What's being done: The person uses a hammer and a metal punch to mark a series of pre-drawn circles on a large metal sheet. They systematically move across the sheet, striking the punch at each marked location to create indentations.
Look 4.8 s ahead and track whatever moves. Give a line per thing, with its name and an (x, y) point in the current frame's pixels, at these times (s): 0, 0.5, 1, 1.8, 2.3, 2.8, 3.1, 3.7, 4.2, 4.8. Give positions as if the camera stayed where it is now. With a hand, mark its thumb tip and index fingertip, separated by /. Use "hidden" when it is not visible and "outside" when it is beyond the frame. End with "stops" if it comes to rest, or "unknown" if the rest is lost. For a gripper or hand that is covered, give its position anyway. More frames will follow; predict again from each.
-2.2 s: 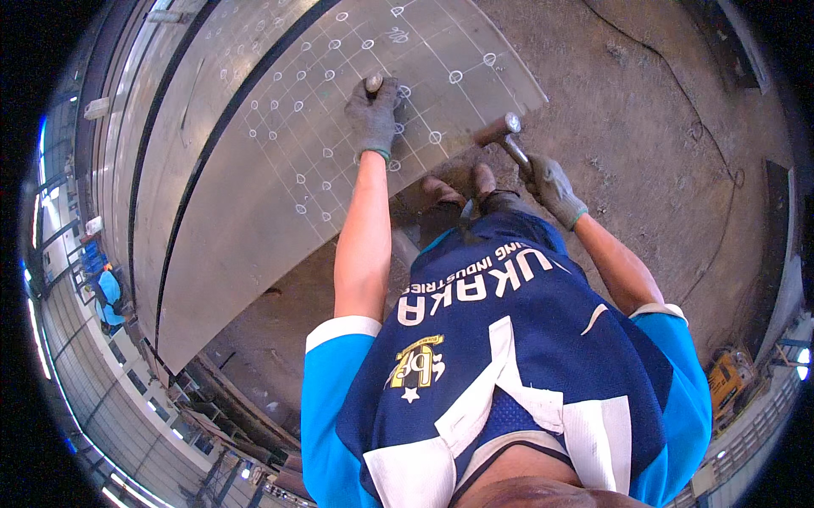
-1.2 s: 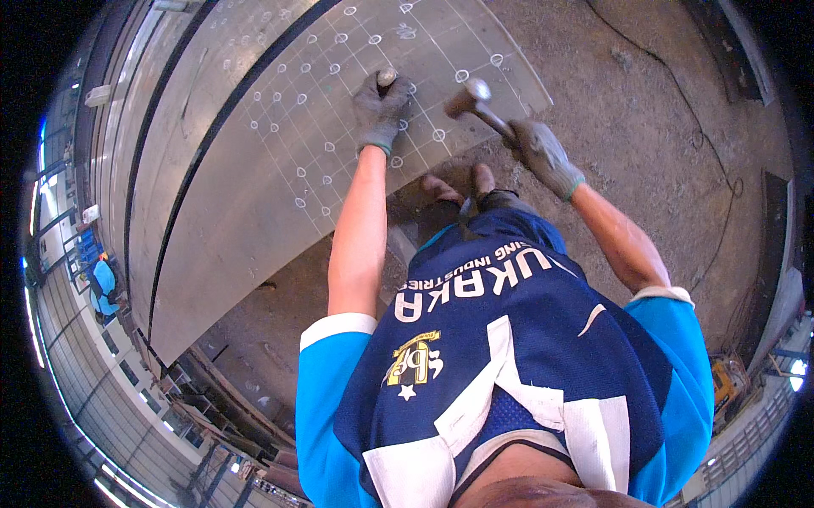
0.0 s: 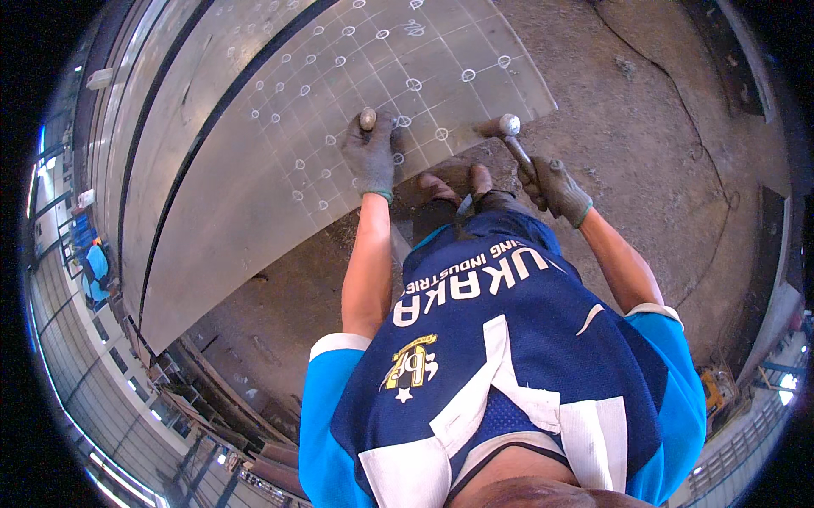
metal hammer: (513, 142) (510, 146) (513, 143) (417, 98) (444, 125) (511, 139) (510, 139) (511, 140) (479, 155) (430, 158)
metal punch: (368, 119) (379, 114) (376, 117) (383, 115) (386, 111) (365, 159) (366, 157) (367, 154) (372, 151) (383, 151)
left hand: (386, 115)/(381, 114) (396, 113)/(390, 111) (392, 111)/(390, 113) (404, 115)/(388, 114) (406, 125)/(387, 120) (382, 155)/(375, 152) (384, 152)/(380, 152) (385, 149)/(380, 147) (387, 148)/(380, 147) (395, 157)/(373, 144)
right hand: (528, 160)/(529, 179) (519, 163)/(512, 171) (527, 158)/(521, 178) (450, 123)/(446, 129) (468, 132)/(479, 139) (527, 156)/(525, 177) (524, 154)/(524, 176) (524, 153)/(523, 177) (495, 176)/(498, 172) (466, 168)/(458, 159)

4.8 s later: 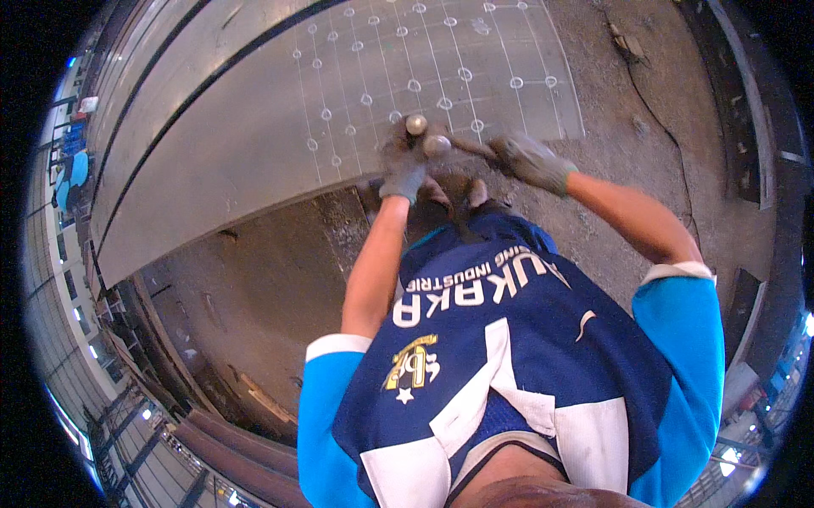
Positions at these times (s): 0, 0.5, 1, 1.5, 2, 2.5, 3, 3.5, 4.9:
metal hammer: (460, 145) (539, 155) (547, 146) (546, 150) (546, 171) (551, 220) (551, 210) (547, 209) (539, 193)
metal punch: (416, 126) (398, 124) (379, 137) (394, 136) (436, 113) (464, 101) (464, 100) (465, 100) (443, 85)
left hand: (426, 135)/(409, 116) (418, 121)/(413, 119) (392, 131)/(390, 132) (411, 135)/(409, 134) (452, 119)/(447, 115) (478, 110)/(473, 104) (479, 111)/(475, 104) (479, 112)/(474, 102) (459, 93)/(453, 86)
right hand: (493, 164)/(485, 155) (543, 183)/(541, 197) (549, 166)/(544, 172) (539, 169)/(533, 174) (533, 196)/(524, 206) (545, 240)/(531, 252) (547, 232)/(532, 241) (545, 228)/(529, 239) (537, 218)/(533, 231)

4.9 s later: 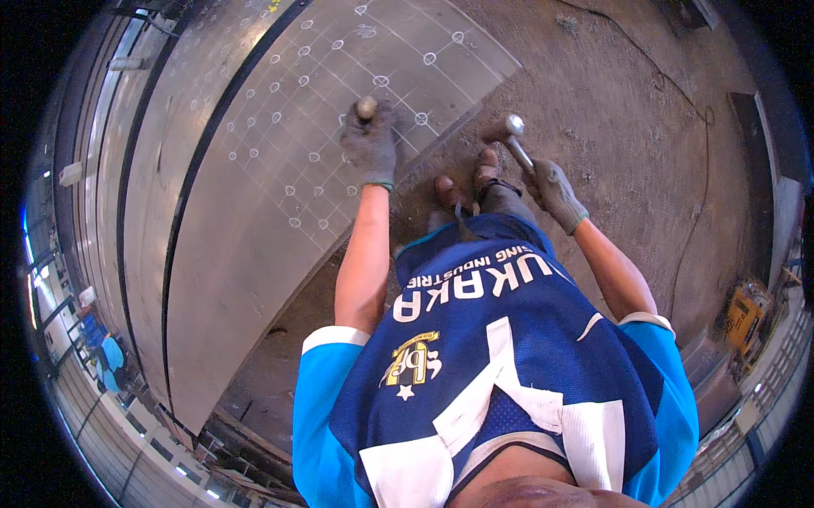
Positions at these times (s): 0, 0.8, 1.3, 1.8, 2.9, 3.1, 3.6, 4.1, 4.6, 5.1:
metal hammer: (513, 144) (567, 219) (565, 174) (573, 153) outside (462, 20) (505, 85) (574, 169) (567, 160) (568, 141)
metal punch: (366, 108) (406, 48) (397, 51) (392, 54) (400, 59) (407, 58) (387, 56) (425, 29) (431, 27) (433, 26)
left hand: (384, 106)/(375, 102) (425, 50)/(415, 48) (416, 50)/(407, 51) (411, 52)/(401, 53) (424, 60)/(405, 57) (428, 60)/(407, 55) (410, 53)/(403, 51) (440, 34)/(437, 33) (450, 33)/(443, 30) (451, 32)/(446, 30)
right hand: (525, 166)/(529, 180) (572, 236)/(561, 247) (571, 193)/(563, 203) (578, 173)/(572, 184) (489, 23)/(486, 39) outside (528, 107)/(529, 113) (577, 189)/(572, 201) (570, 182)/(564, 194) (573, 162)/(567, 175)

